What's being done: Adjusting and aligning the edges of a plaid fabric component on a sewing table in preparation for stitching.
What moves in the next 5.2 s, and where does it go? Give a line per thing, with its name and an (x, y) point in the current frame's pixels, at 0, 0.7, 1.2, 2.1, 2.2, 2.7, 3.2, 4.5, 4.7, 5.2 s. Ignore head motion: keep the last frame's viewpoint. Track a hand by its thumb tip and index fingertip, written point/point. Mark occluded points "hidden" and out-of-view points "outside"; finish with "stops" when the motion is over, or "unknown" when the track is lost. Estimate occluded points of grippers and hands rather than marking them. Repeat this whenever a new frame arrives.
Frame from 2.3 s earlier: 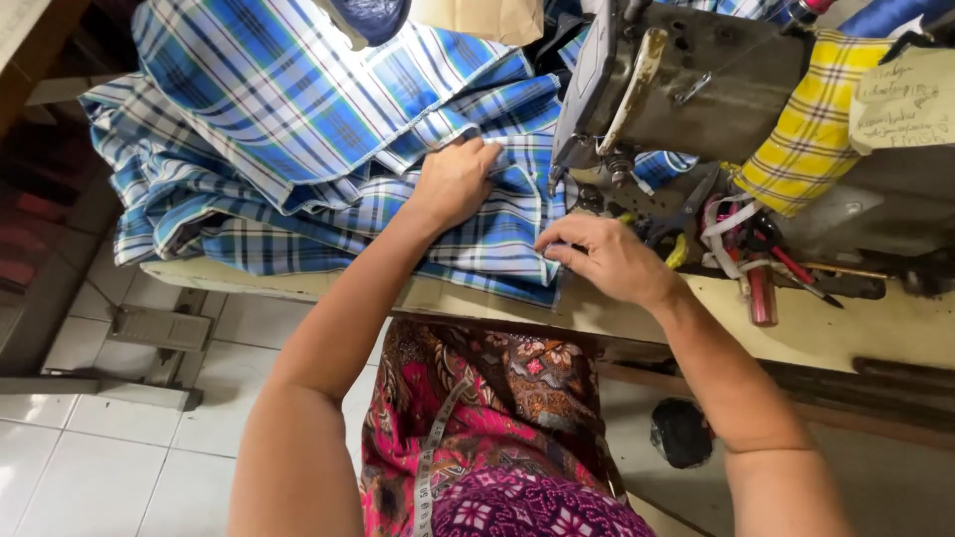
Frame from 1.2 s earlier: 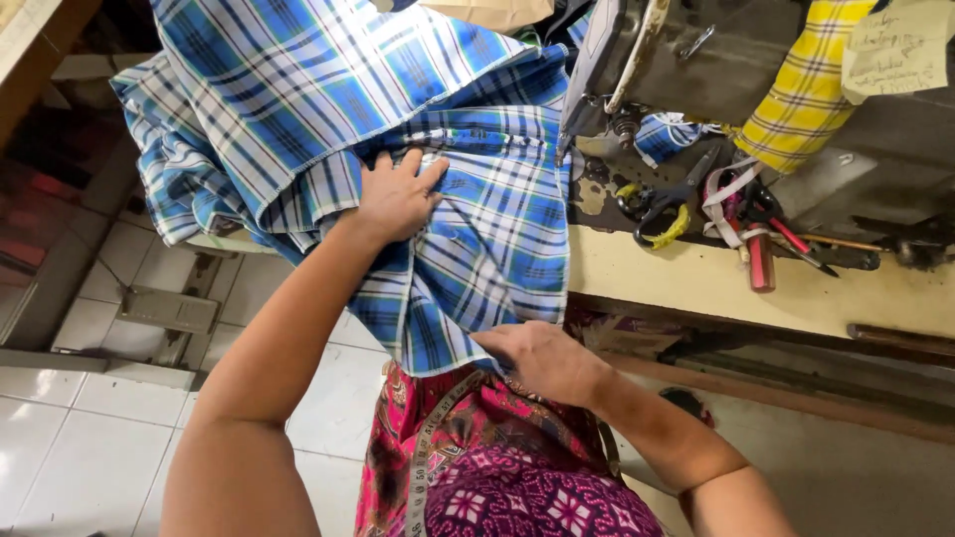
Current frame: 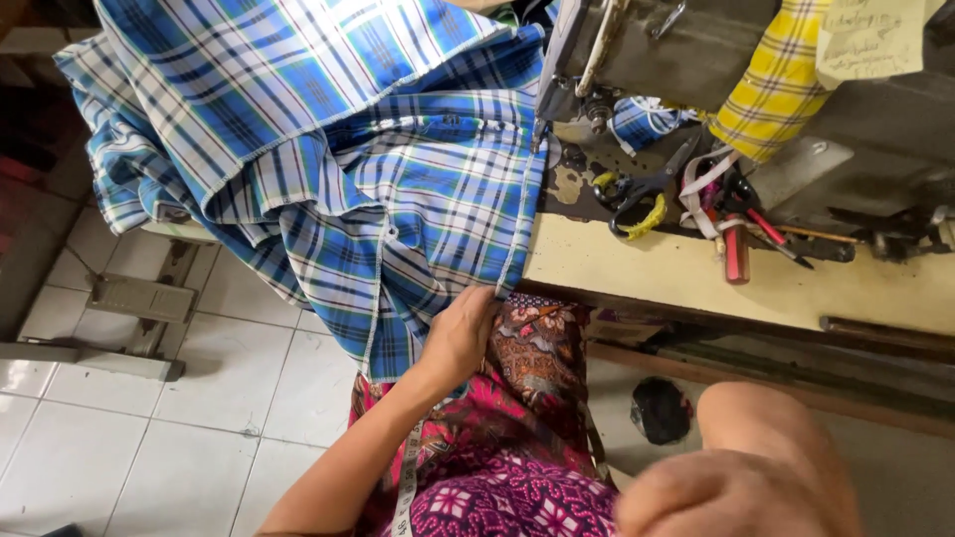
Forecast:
blue plaid fabric: (328, 157) (332, 163) (328, 173) (325, 176) (328, 176) (332, 140) (336, 129) (333, 121) (336, 119) (341, 115)
left hand: (497, 310)/(499, 303) (500, 316)/(501, 292) (505, 324)/(506, 278) (504, 327)/(511, 281) (501, 325)/(510, 279) (529, 318)/(521, 273) (526, 314)/(517, 267) (535, 291)/(524, 251) (543, 285)/(532, 246) (552, 270)/(535, 229)
right hand: (624, 416)/(591, 422) (526, 198)/(528, 191) (522, 246)/(539, 221) (519, 253)/(540, 224) (520, 253)/(539, 222) (518, 249)/(528, 207) (518, 247)/(531, 203) (524, 226)/(526, 170) (529, 219)/(529, 163) (538, 207)/(535, 158)

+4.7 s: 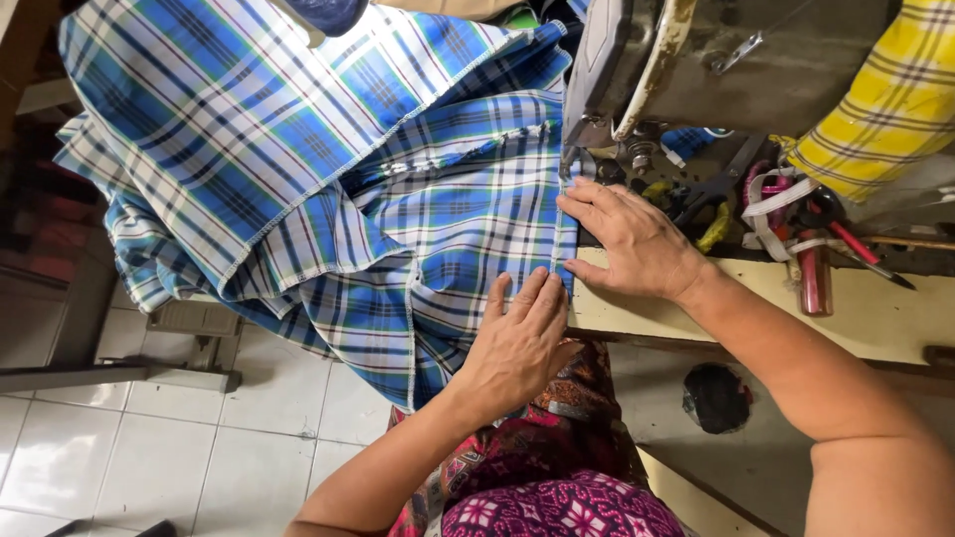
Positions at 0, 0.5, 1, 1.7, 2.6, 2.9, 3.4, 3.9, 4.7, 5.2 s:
blue plaid fabric: (336, 182) (340, 177) (335, 181) (333, 174) (344, 210) (342, 216) (343, 218) (348, 193) (340, 171) (339, 164)
left hand: (582, 345)/(566, 296) (591, 326)/(568, 275) (581, 294)/(569, 248) (585, 254)/(575, 208) (559, 353)/(554, 321) (554, 354)/(555, 318) (554, 356)/(563, 323) (576, 358)/(572, 324) (585, 341)/(575, 298) (591, 310)/(578, 268)
right hand: (560, 267)/(557, 202) (570, 250)/(563, 194) (569, 240)/(559, 195) (582, 222)/(567, 188) (573, 243)/(571, 239) (564, 254)/(570, 239) (559, 300)/(574, 256) (560, 301)/(567, 241) (565, 272)/(564, 216) (570, 253)/(567, 209)

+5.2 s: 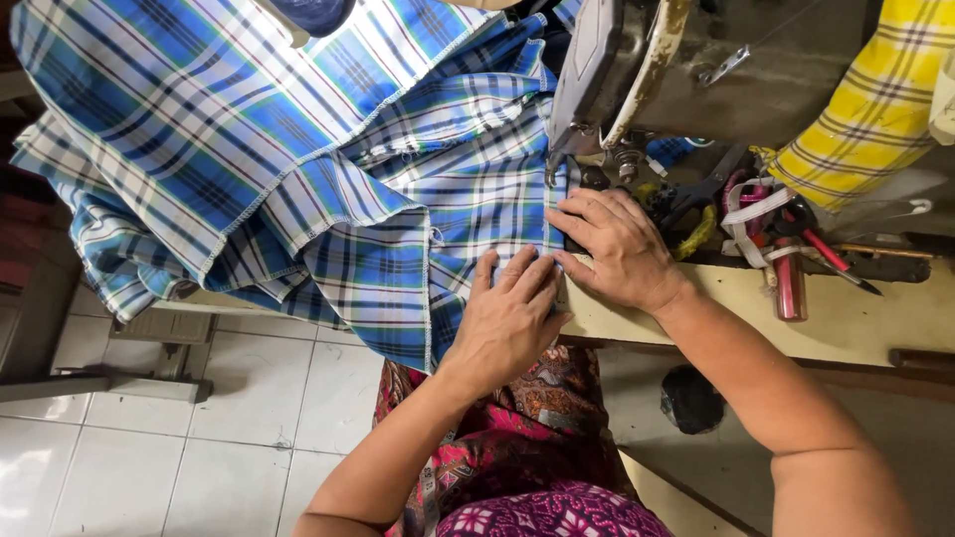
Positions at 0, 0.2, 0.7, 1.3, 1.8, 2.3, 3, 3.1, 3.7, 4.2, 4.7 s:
blue plaid fabric: (313, 164) (311, 164) (308, 171) (281, 187) (293, 161) (305, 196) (329, 258) (332, 261) (340, 268) (299, 262) (315, 262)
yellow-handled scissors: (698, 198) (698, 198) (698, 198) (698, 198) (698, 198) (698, 198) (698, 198) (698, 198) (698, 198) (672, 211) (634, 222)
left hand: (571, 315)/(558, 273) (566, 305)/(557, 262) (562, 286)/(555, 245) outside (105, 412)/(49, 356) (66, 211)/(90, 138) (262, 209)/(255, 202) (345, 254)/(335, 208) (638, 287)/(651, 285) (668, 195)/(668, 194) (643, 203)/(647, 203)
right hand: (550, 257)/(547, 213) (551, 248)/(544, 204) (556, 238)/(543, 208) (429, 258)/(441, 241) (375, 210)/(407, 175) (377, 432)/(336, 417) (357, 492)/(325, 483) (357, 506)/(328, 496) (387, 513)/(379, 507) (426, 443)/(444, 453) (440, 430)/(441, 425)

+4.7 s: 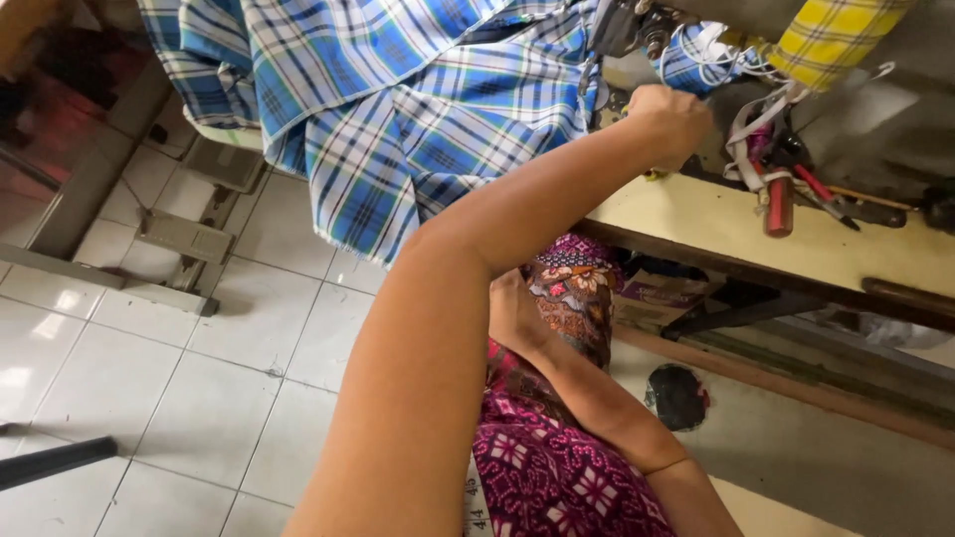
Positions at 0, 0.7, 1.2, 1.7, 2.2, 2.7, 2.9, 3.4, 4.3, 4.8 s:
blue plaid fabric: (395, 104) (418, 158) (410, 163) (414, 168) (406, 106) (406, 106) (406, 87) (413, 109) (396, 104) (394, 101)
yellow-handled scissors: (660, 161) (412, 422) (409, 413) (414, 412) (477, 391) (679, 138) (684, 141) (707, 125) stops
left hand: (671, 141)/(674, 144) (403, 459)/(417, 419) (401, 459)/(410, 423) (403, 449)/(414, 406) (447, 435)/(467, 386) (684, 147)/(685, 134) (694, 160)/(692, 151) (506, 100)/(479, 59) (534, 264)/(532, 251) (527, 279)/(558, 232)
right hand: (465, 295)/(466, 294) (457, 309)/(453, 306) (462, 309)/(461, 303) (460, 315)/(462, 309) (574, 323)/(581, 315) (542, 313)/(555, 283) (496, 298)/(513, 280) (493, 315)/(510, 335) (610, 202)/(608, 182) (616, 128)/(604, 115)

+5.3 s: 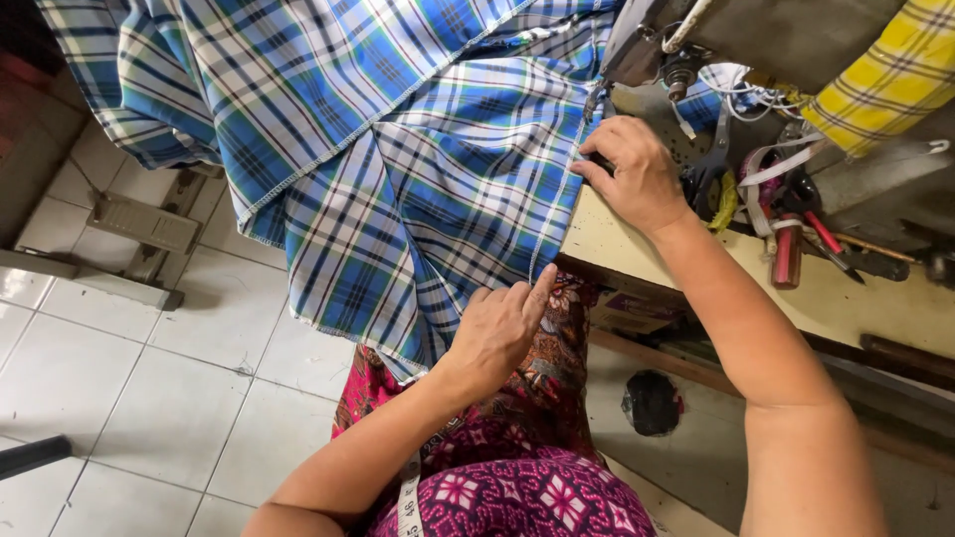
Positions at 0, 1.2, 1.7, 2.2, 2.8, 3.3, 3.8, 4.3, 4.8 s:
blue plaid fabric: (358, 142) (365, 139) (366, 75) (360, 33) (364, 33) (383, 19) (374, 30) (357, 82) (350, 79)
left hand: (515, 309)/(547, 267) (514, 298)/(546, 245) (550, 279)/(550, 246) (543, 266)/(558, 235) (547, 233)/(568, 200) (556, 200)/(576, 168) (566, 171)/(581, 141) (552, 166)/(561, 150) (261, 78)/(249, 9)
right hand: (572, 164)/(584, 151) (550, 246)/(574, 177) (552, 242)/(574, 167) (555, 233)/(575, 160) (566, 194)/(576, 135) (580, 163)/(580, 135) (586, 157)/(584, 129) (585, 168)/(579, 123) (356, 313)/(359, 207)

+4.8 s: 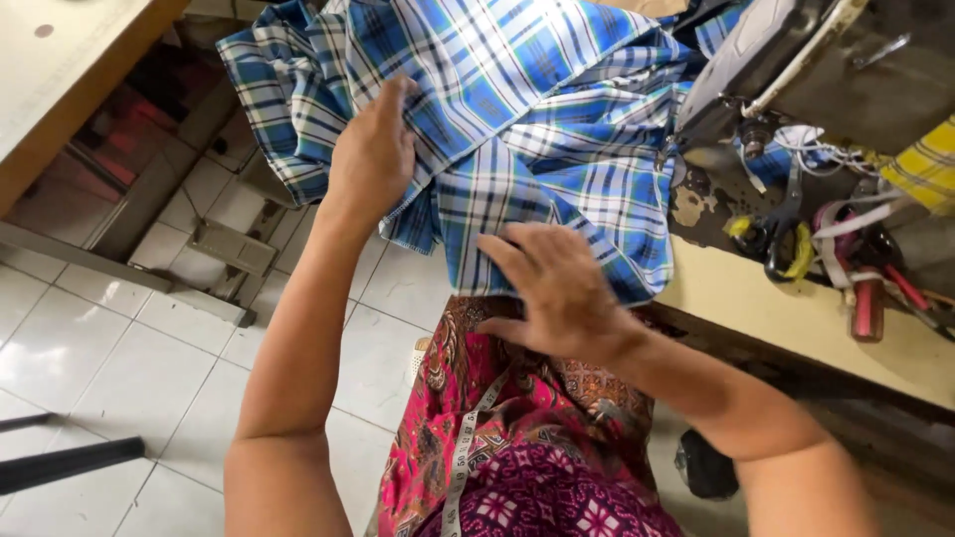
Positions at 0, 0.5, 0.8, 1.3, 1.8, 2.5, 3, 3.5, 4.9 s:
blue plaid fabric: (470, 134) (459, 142) (475, 186) (481, 197) (452, 196) (442, 168) (433, 177) (434, 180) (444, 147)
left hand: (406, 133)/(407, 82) (353, 200)/(344, 87) (358, 183)/(349, 52) (345, 106)/(353, 75) (533, 214)/(537, 170) (637, 329)/(611, 290) (598, 314)/(589, 311) (601, 315)/(595, 314) (619, 292)/(631, 267)
right hand: (474, 331)/(482, 240) (571, 163)/(556, 143) (540, 373)/(509, 346) (433, 395)/(375, 396) (432, 406)/(386, 369) (540, 360)/(560, 366) (661, 298)/(656, 294) (648, 200)/(658, 188) (626, 258)/(650, 200)

